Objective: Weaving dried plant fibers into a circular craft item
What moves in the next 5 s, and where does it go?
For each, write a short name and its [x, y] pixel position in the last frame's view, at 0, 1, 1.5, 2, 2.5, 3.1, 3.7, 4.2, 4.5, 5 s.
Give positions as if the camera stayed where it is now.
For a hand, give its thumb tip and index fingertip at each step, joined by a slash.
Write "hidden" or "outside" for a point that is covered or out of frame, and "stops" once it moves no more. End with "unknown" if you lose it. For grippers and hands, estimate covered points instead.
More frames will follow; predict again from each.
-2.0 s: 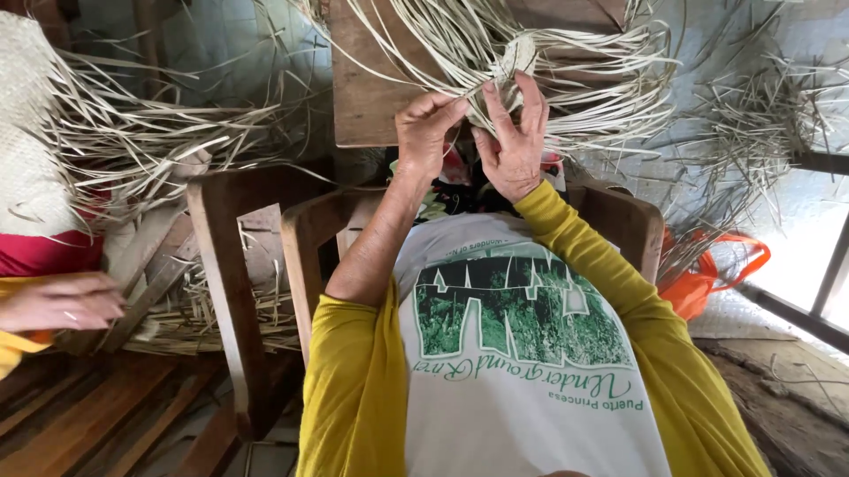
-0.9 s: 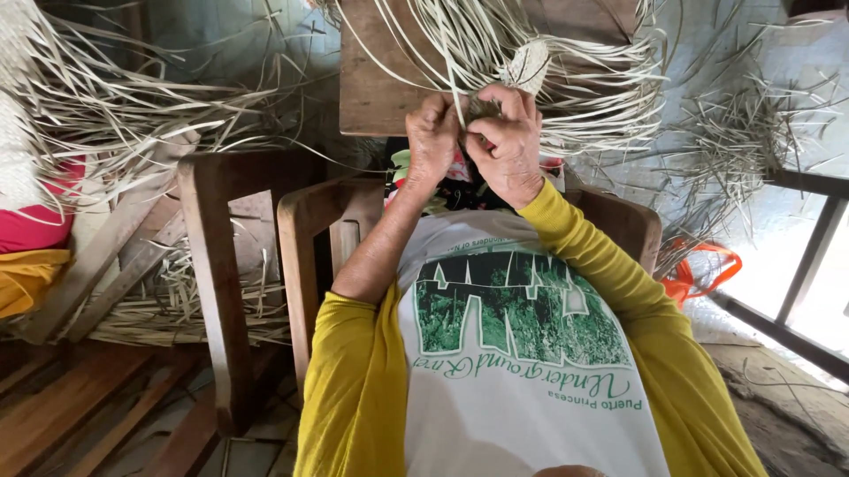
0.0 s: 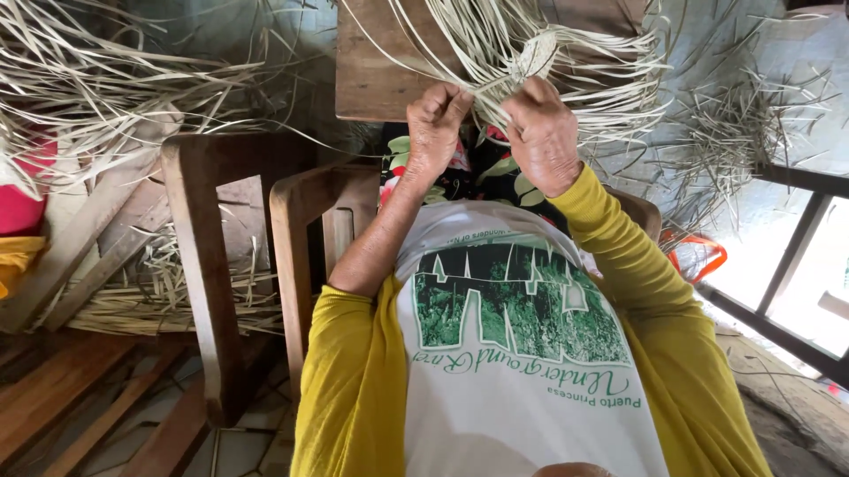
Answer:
left hand: [471, 94]/[459, 115] [479, 100]/[480, 103] [473, 97]/[471, 87] [473, 98]/[453, 121] [466, 90]/[460, 120] [476, 95]/[450, 121] [476, 92]/[476, 102] [476, 102]/[463, 119] [477, 101]/[473, 111] [481, 100]/[470, 114]
right hand: [516, 110]/[516, 118] [488, 96]/[474, 98] [465, 100]/[446, 100] [449, 72]/[476, 85] [476, 131]/[483, 138] [503, 93]/[510, 100] [489, 128]/[504, 118] [502, 102]/[508, 109] [506, 119]/[504, 108] [507, 99]/[518, 101]

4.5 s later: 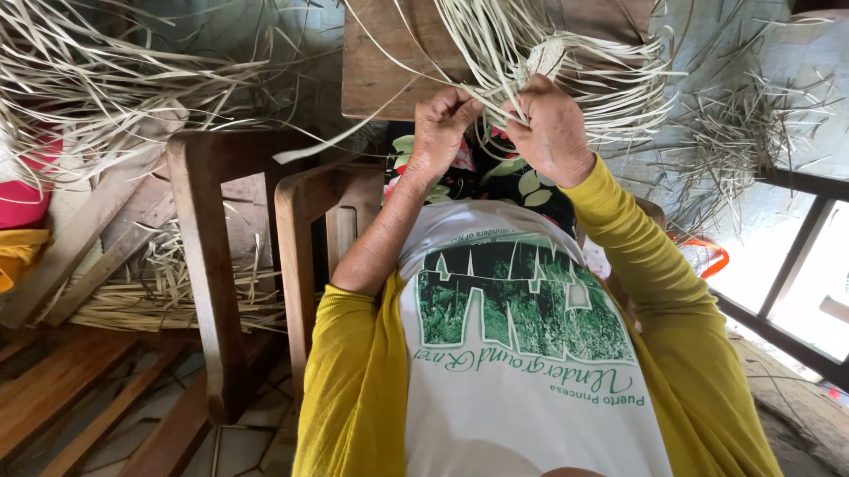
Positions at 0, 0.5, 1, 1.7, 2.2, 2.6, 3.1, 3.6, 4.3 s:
left hand: [481, 101]/[477, 111] [485, 101]/[474, 114] [487, 99]/[481, 113] [489, 102]/[491, 99] [479, 104]/[458, 124] [480, 97]/[455, 127] [483, 95]/[462, 127] [473, 96]/[452, 124] [480, 98]/[461, 77]
right hand: [510, 120]/[507, 108] [511, 100]/[522, 101] [504, 113]/[524, 103] [489, 125]/[501, 140] [492, 100]/[468, 105] [481, 89]/[477, 87] [488, 81]/[471, 88] [468, 91]/[476, 95] [474, 82]/[476, 89]

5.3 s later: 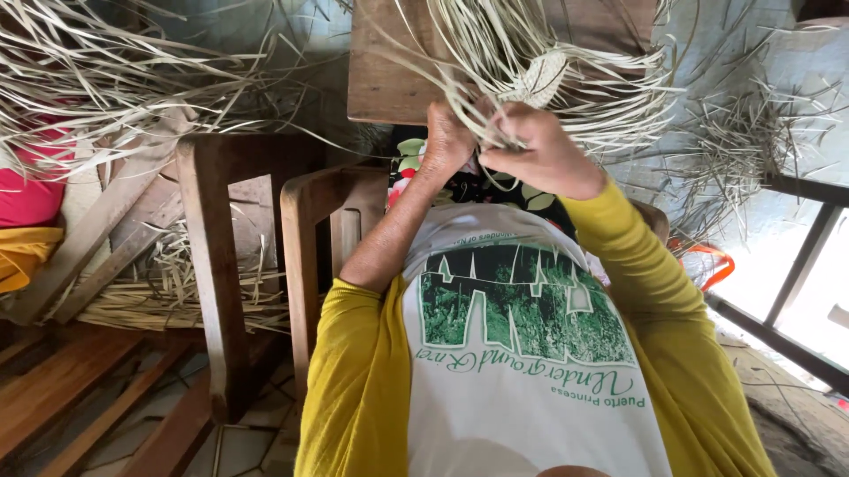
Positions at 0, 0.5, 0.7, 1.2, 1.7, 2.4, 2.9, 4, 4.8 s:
woven straw piece with long loose fibers: [533, 80] [536, 68] [536, 71] [538, 69] [536, 65] [537, 65] [537, 77] [543, 69] [545, 67]
left hand: [498, 98]/[493, 110] [490, 107]/[457, 122] [488, 103]/[470, 122] [492, 104]/[459, 125] [490, 102]/[468, 125] [484, 100]/[487, 106] [475, 102]/[484, 114] [506, 107]/[506, 107] [513, 105]/[514, 102]
right hand: [486, 150]/[491, 154] [513, 104]/[525, 114] [508, 125]/[521, 127] [506, 114]/[508, 125] [511, 102]/[535, 109] [487, 85]/[506, 104] [491, 129]/[493, 133] [532, 119]/[538, 115] [523, 101]/[549, 120]

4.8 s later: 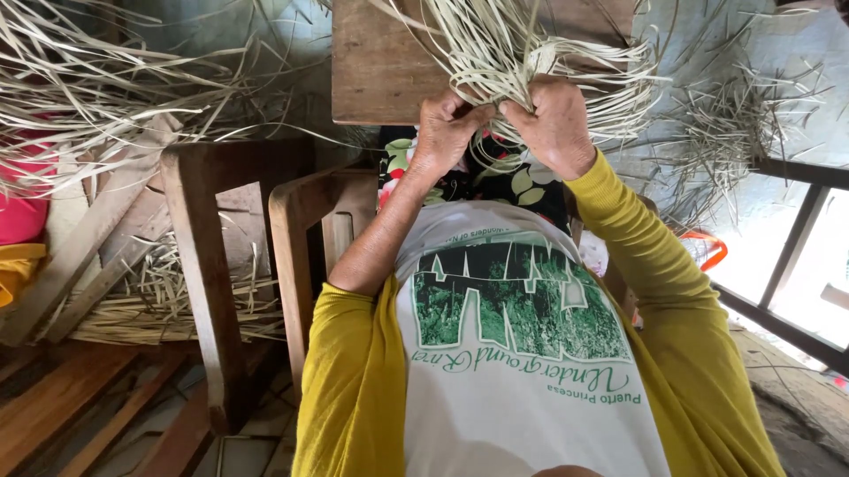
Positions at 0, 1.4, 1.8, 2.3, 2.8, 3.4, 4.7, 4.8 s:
left hand: [497, 106]/[497, 103] [490, 103]/[465, 126] [492, 102]/[459, 124] [487, 99]/[461, 121] [488, 98]/[464, 133] [475, 109]/[483, 105] [497, 107]/[496, 107] [497, 108]/[484, 128]
right hand: [507, 100]/[534, 118] [496, 114]/[497, 128] [505, 92]/[482, 92] [486, 99]/[531, 111] [492, 104]/[511, 116] [480, 135]/[491, 144] [506, 124]/[512, 136] [502, 112]/[504, 130]

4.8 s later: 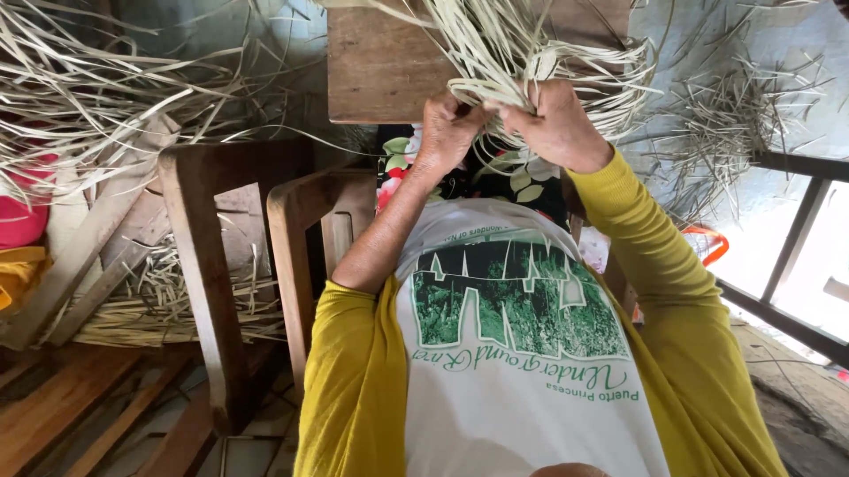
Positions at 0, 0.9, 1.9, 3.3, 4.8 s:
left hand: [493, 103]/[481, 124] [480, 96]/[454, 124] [502, 108]/[504, 101] [494, 97]/[494, 116] [489, 102]/[494, 100]
right hand: [499, 108]/[501, 126] [481, 87]/[488, 91] [516, 104]/[526, 108] [505, 104]/[492, 98] [514, 97]/[525, 103]

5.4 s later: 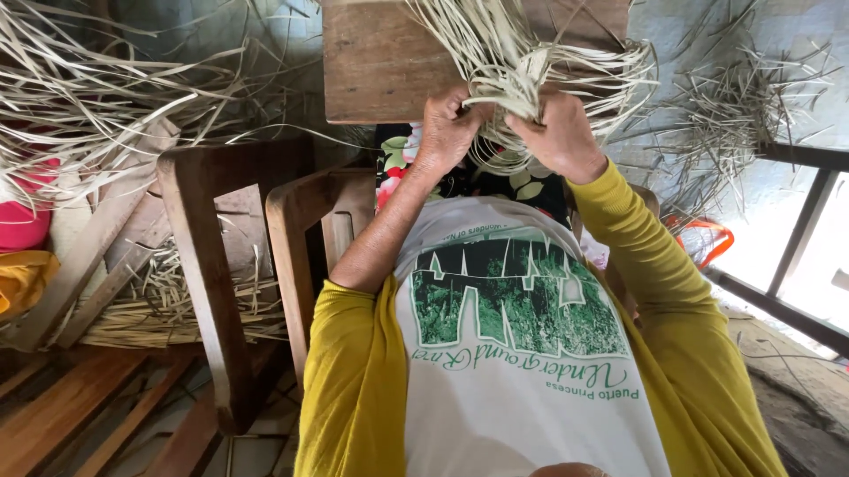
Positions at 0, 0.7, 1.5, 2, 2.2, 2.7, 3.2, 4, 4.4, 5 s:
left hand: [490, 101]/[499, 94] [499, 104]/[502, 97] [499, 100]/[502, 90] [502, 94]/[502, 78] [495, 97]/[495, 90] [492, 104]/[493, 107] [489, 103]/[498, 112] [505, 111]/[510, 98] [510, 103]/[491, 127] [477, 104]/[481, 111]
right hand: [508, 114]/[517, 121] [527, 98]/[534, 101] [515, 93]/[527, 120] [503, 98]/[504, 98] [497, 83]/[492, 82] [498, 100]/[511, 111] [499, 143]/[505, 140] [513, 123]/[515, 129] [515, 92]/[513, 110] [686, 62]/[699, 8]

